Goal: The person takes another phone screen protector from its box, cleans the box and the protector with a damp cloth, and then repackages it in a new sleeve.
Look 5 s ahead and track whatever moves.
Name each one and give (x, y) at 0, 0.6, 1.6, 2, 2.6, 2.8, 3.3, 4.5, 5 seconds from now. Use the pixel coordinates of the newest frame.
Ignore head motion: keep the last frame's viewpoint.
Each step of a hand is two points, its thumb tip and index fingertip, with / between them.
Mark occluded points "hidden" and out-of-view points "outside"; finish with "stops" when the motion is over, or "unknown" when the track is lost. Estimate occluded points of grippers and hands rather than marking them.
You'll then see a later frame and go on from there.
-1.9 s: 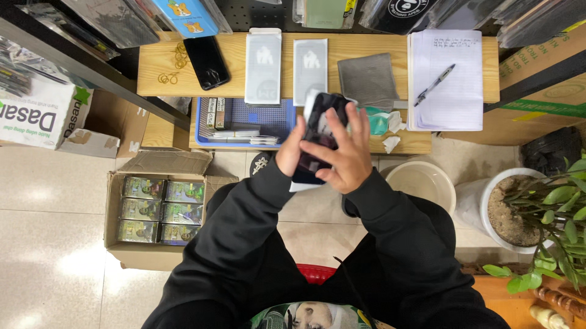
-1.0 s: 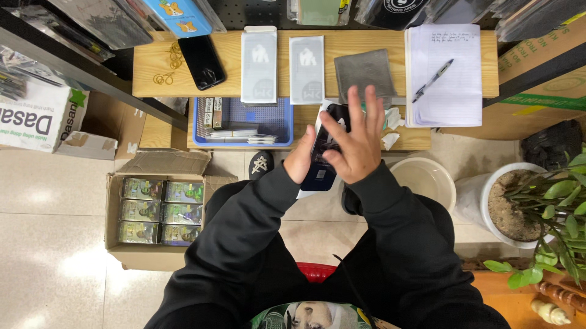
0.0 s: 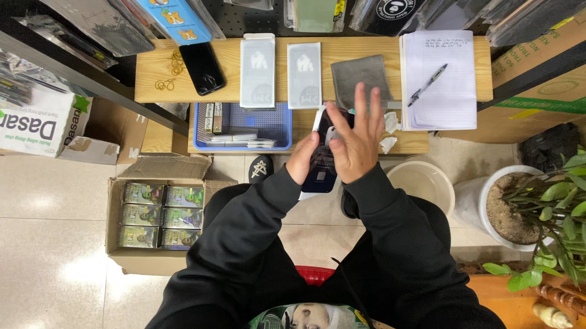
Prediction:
black glass screen protector with gorilla print: (325, 151) (320, 142) (267, 106) (283, 112) (278, 112) (286, 115) (302, 130) (335, 139) (353, 145)
white translucent protector sleeve: (316, 153) (314, 151) (267, 116) (281, 122) (273, 122) (278, 126) (289, 133) (323, 136) (304, 133)
left hand: (317, 133)/(336, 132) (302, 124)/(328, 125) (241, 99)/(268, 79) (253, 100)/(289, 90) (247, 100)/(283, 91) (262, 104)/(288, 94) (300, 124)/(290, 96) (339, 166)/(319, 104) (323, 141)/(310, 108)
right hand: (334, 148)/(329, 105) (347, 134)/(346, 99) (307, 186)/(288, 154) (306, 190)/(289, 158) (307, 190)/(295, 153) (302, 200)/(289, 164) (319, 187)/(301, 156) (340, 145)/(335, 115) (389, 120)/(350, 125)

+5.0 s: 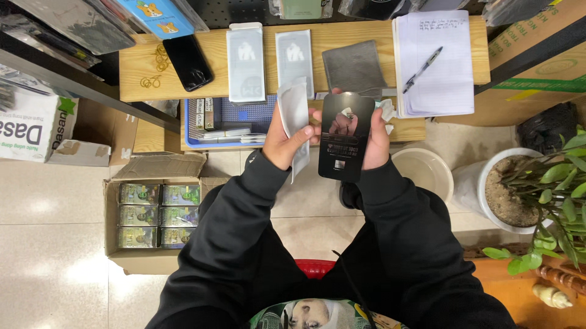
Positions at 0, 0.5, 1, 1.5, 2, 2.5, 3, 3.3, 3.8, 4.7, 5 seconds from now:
black glass screen protector with gorilla print: (345, 136) (343, 137) (341, 134) (342, 137) (335, 121) (318, 121) (307, 115) (300, 110) (301, 113) (342, 150) (351, 152)
white translucent protector sleeve: (295, 126) (297, 127) (297, 126) (297, 126) (318, 122) (300, 136) (293, 134) (289, 131) (289, 132) (319, 158) (328, 163)
left hand: (315, 134)/(300, 99) (314, 132)/(305, 105) (313, 127)/(304, 102) (315, 130)/(305, 102) (339, 149)/(317, 98) (293, 122)/(326, 121) (280, 117)/(320, 120) (274, 111)/(315, 113) (274, 117)/(315, 119) (318, 145)/(354, 150) (331, 148)/(364, 156)
right hand: (381, 108)/(341, 116) (380, 103)/(352, 126) (376, 106)/(327, 111) (380, 110)/(348, 128) (352, 116)/(352, 88) (365, 117)/(350, 97) (350, 124)/(339, 105) (341, 125)/(329, 111) (340, 119)/(337, 122) (386, 139)/(344, 97) (399, 129)/(352, 98)

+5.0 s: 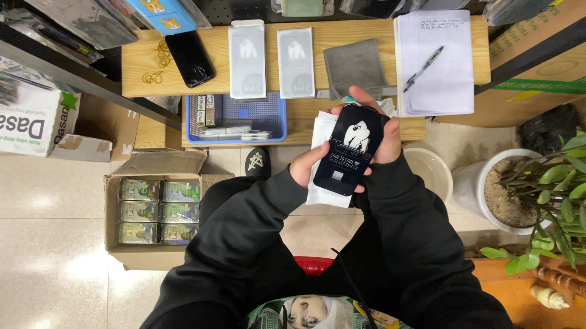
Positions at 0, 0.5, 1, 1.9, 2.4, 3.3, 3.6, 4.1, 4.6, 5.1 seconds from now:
black glass screen protector with gorilla print: (351, 149) (382, 134) (361, 140) (386, 124) (368, 125) (323, 117) hidden hidden hidden hidden
white translucent protector sleeve: (328, 160) (322, 142) (317, 140) (320, 162) (319, 174) (313, 155) (312, 153) (312, 140) (281, 130) (330, 130)
left hand: (332, 145)/(364, 153) (323, 132)/(322, 151) (324, 137)/(316, 142) (333, 156)/(330, 157) (334, 168)/(333, 167) (320, 128)/(317, 130) (316, 126)/(313, 126) (326, 129)/(318, 125) (239, 83)/(258, 91) (328, 124)/(324, 129)
right hand: (399, 126)/(353, 95) (424, 103)/(375, 76) (370, 117)/(356, 88) (446, 86)/(395, 70) (418, 87)/(368, 77) (321, 137)/(319, 111) (322, 134)/(320, 114) (323, 128)/(334, 95) (288, 169)/(296, 182) (326, 106)/(327, 122)

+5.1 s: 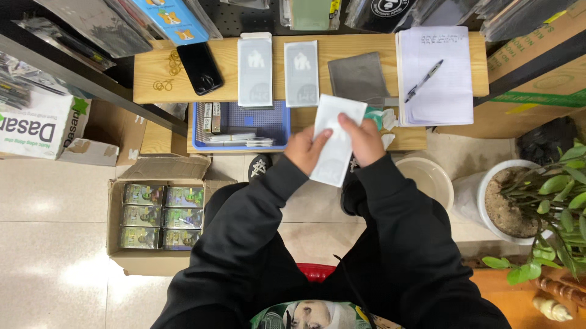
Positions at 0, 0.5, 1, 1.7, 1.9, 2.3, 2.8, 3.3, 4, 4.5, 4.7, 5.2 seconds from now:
black glass screen protector with gorilla print: hidden hidden hidden hidden hidden hidden (312, 101) (308, 93) (364, 134) (370, 126) (373, 124) (375, 122)
white translucent protector sleeve: (336, 140) (347, 141) (252, 71) stops
second white translucent protector sleeve: (301, 73) (301, 73) (301, 73) (308, 77) (318, 81) (302, 112) (311, 120) (307, 121) (350, 174) (353, 178) stops
left hand: (334, 134)/(329, 139) (352, 160)/(340, 155) (257, 84)/(237, 65) (279, 96)/(249, 74) (284, 91)/(258, 70) (275, 94)/(315, 93) (283, 100)/(335, 106) (281, 100)/(333, 109) (329, 145)/(379, 160) (352, 166)/(375, 158) (354, 171)/(375, 158) (353, 170)/(379, 160)
right hand: (332, 118)/(333, 133) (372, 106)/(365, 108) (338, 114)/(336, 107) (315, 103)/(326, 106) (329, 105)/(330, 110) (317, 149)/(317, 152) (313, 151)/(312, 150) (311, 158)/(308, 157) (401, 119)/(346, 92) (409, 117)/(361, 87) (414, 111)/(364, 85) (418, 107)/(367, 83)

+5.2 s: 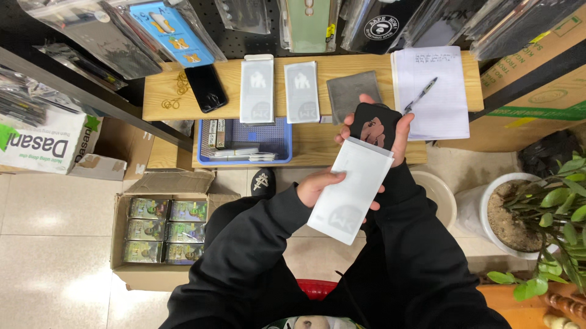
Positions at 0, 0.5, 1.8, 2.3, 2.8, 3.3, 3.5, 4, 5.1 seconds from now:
black glass screen protector with gorilla print: (371, 135) (375, 136) (325, 152) (287, 124) (317, 149) (306, 135) (290, 128) (326, 157) (318, 146)
second white translucent protector sleeve: (351, 191) (351, 192) (316, 153) (285, 128) (308, 149) (296, 139) (287, 134) (316, 154) (310, 147)
left hand: (350, 182)/(375, 172) (349, 183)/(376, 175) (309, 141)/(343, 145) (262, 115)/(298, 107) (298, 134)/(322, 134) (287, 122)/(317, 120) (267, 119)/(305, 111) (327, 138)/(344, 154) (304, 134)/(330, 135)
right hand: (412, 121)/(362, 99) (418, 116)/(368, 96) (348, 144)/(344, 104) (292, 205)/(274, 173) (328, 164)/(309, 133) (315, 187)/(299, 148) (295, 206)/(275, 175) (335, 156)/(321, 121) (335, 143)/(343, 102)

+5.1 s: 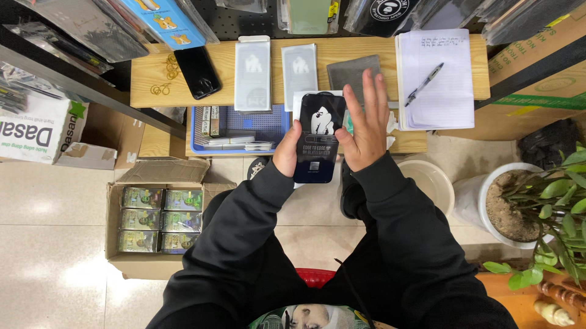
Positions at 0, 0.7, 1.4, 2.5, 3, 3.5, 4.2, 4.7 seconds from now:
black glass screen protector with gorilla print: (319, 138) (271, 107) (280, 111) (280, 111) (313, 131) (330, 145) (295, 107) (329, 141)
second white translucent protector sleeve: (310, 139) (271, 114) (278, 119) (276, 120) (300, 131) (321, 145) (288, 121) (317, 139)
left hand: (304, 125)/(332, 126) (240, 94)/(289, 86) (254, 103)/(292, 92) (256, 102)/(288, 93) (305, 122)/(308, 93) (343, 171)/(337, 113) (301, 117)/(291, 92) (341, 167)/(325, 102)
right hand: (337, 135)/(346, 90) (310, 168)/(298, 132) (301, 191)/(284, 155) (301, 191)/(286, 159) (325, 170)/(304, 143) (351, 141)/(339, 104) (316, 181)/(296, 150) (351, 144)/(336, 109)

